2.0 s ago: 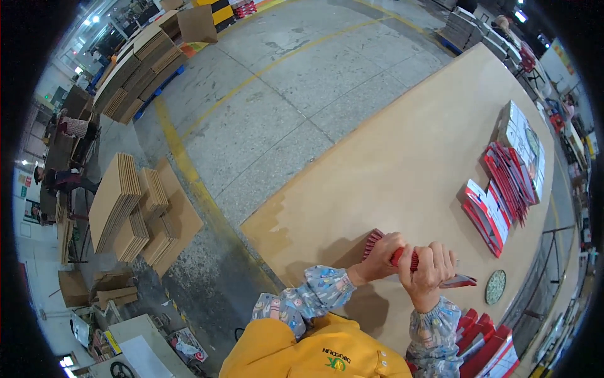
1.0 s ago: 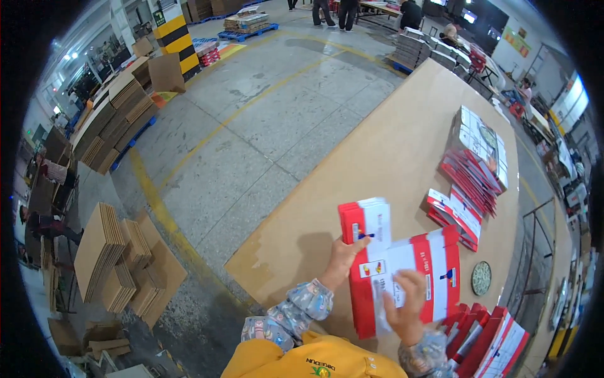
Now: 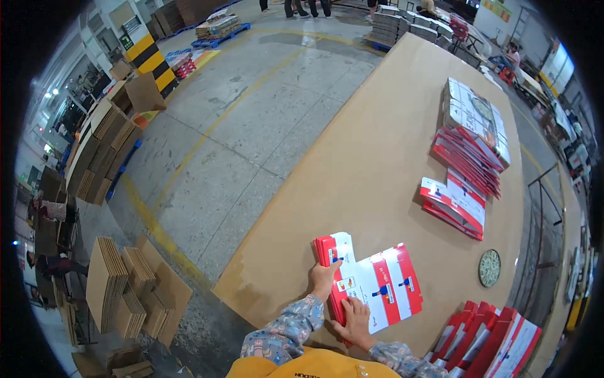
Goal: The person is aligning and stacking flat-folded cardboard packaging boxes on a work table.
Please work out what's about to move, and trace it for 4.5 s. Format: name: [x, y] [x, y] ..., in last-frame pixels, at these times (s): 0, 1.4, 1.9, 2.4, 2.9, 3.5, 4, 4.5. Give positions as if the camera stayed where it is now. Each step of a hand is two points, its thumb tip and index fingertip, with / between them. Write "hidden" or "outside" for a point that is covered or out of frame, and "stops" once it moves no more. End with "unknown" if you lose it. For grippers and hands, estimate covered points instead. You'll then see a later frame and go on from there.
thick stack of red and white flat boxes: [368, 283] [370, 286] [371, 287] [370, 285] [368, 285] [363, 281] [369, 285] [379, 298]
left hand: [339, 262]/[336, 262] [346, 250]/[341, 231] [344, 250]/[339, 233] [342, 246]/[338, 230] [339, 244]/[330, 225] [333, 252]/[317, 252] [337, 254]/[335, 247] [358, 304]/[354, 269]
right hand: [332, 325]/[344, 302] [329, 318]/[337, 299] [327, 319]/[336, 300] [327, 315]/[336, 295] [328, 313]/[338, 293] [325, 311]/[337, 290] [325, 309]/[339, 286] [370, 322]/[401, 303]

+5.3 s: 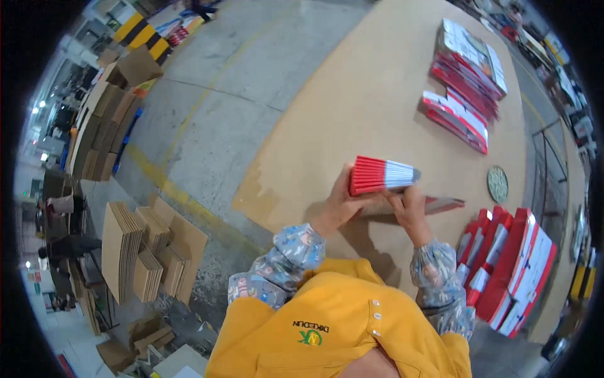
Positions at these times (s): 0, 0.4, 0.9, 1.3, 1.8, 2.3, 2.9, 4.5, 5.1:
thick stack of red and white flat boxes: [392, 189] [393, 193] [391, 194] [394, 192] [393, 193] [392, 192] [389, 192] [404, 189] [382, 169]
left hand: [379, 200]/[369, 168] [385, 200]/[371, 171] [387, 196]/[376, 171] [390, 196]/[377, 176] [388, 200]/[377, 182] [385, 202]/[376, 184] [386, 201]/[378, 184] [371, 197]/[364, 178] [350, 178]/[336, 151]
right hand: [381, 192]/[395, 188] [386, 197]/[396, 190] [392, 209]/[392, 194] [393, 209]/[390, 193] [398, 214]/[392, 202] [391, 211]/[391, 194] [390, 204]/[391, 190] [348, 186]/[371, 166] [469, 167]/[468, 167]

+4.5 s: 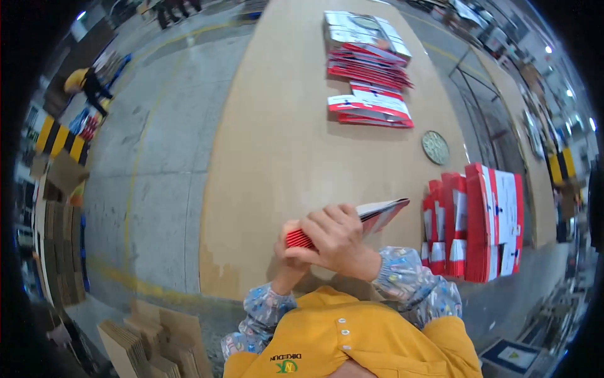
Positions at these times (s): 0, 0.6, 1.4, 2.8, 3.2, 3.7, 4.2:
thick stack of red and white flat boxes: [347, 225] [319, 209] [327, 201] [338, 208] [330, 214] [339, 244] [326, 243]
pale rubber band: hidden hidden hidden hidden [425, 132] [319, 195] hidden
left hand: [320, 244]/[306, 227] [293, 235]/[268, 217] [300, 226]/[303, 216] [309, 235]/[283, 221] [307, 244]/[279, 223] [322, 252]/[308, 229] [314, 251]/[299, 223]
right hand: [292, 254]/[306, 225] [404, 148]/[404, 148] [430, 154]/[433, 154] [448, 154]/[449, 152] [429, 134]/[429, 133] [326, 189]/[322, 189] [304, 196]/[302, 195]

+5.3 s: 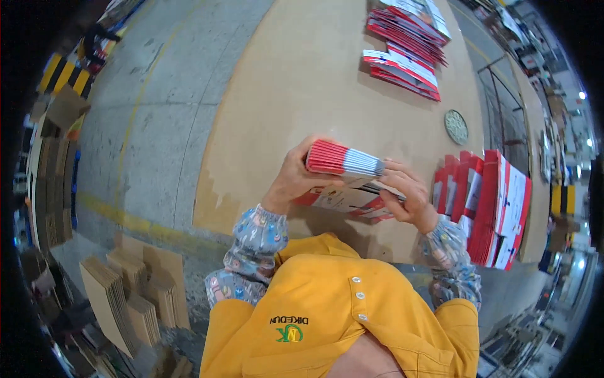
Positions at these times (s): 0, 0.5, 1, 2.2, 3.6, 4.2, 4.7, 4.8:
thick stack of red and white flat boxes: [349, 181] [341, 181] [348, 180] [522, 217] [500, 217] [499, 210] stops
pale rubber band: [342, 180] [312, 177] [317, 114] hidden hidden hidden hidden hidden
left hand: [343, 182]/[336, 149] [310, 200]/[310, 167] [315, 197]/[315, 162] [550, 192]/[544, 180] [528, 147]/[514, 138] [482, 166]/[474, 157] [493, 185]/[483, 165] [474, 179]/[466, 164]
right hand: [383, 193]/[383, 180] [339, 175]/[338, 165] [470, 197]/[489, 184] [511, 268]/[521, 257] [495, 261]/[490, 254] [492, 255]/[486, 249] stops

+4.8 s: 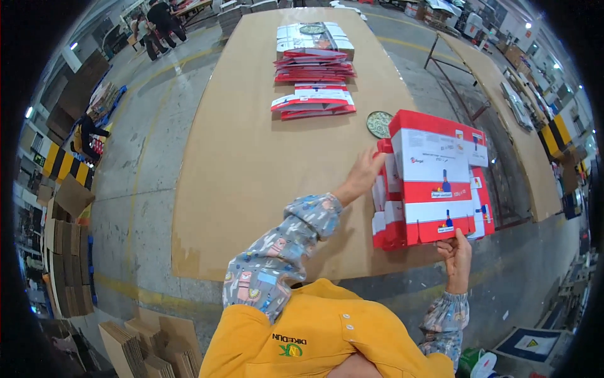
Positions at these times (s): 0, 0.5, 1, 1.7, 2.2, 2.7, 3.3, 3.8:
thin stack of red and white flat boxes: [315, 101] [315, 101] [315, 101] [323, 108] [288, 118] [263, 138] [264, 142] [262, 143]
left hand: [386, 160]/[380, 152] [257, 202]/[249, 192] [259, 204]/[251, 190] [254, 211]/[247, 196] [269, 177]/[264, 174] [249, 150]/[243, 149] [250, 156]/[237, 156] [249, 157]/[236, 157]
right hand: [460, 229]/[451, 229] [345, 253]/[346, 253] [343, 130]/[345, 135] [363, 114]/[371, 117] [321, 144]/[327, 145] [312, 137]/[318, 137] [325, 76]/[328, 58] [323, 68]/[320, 53]

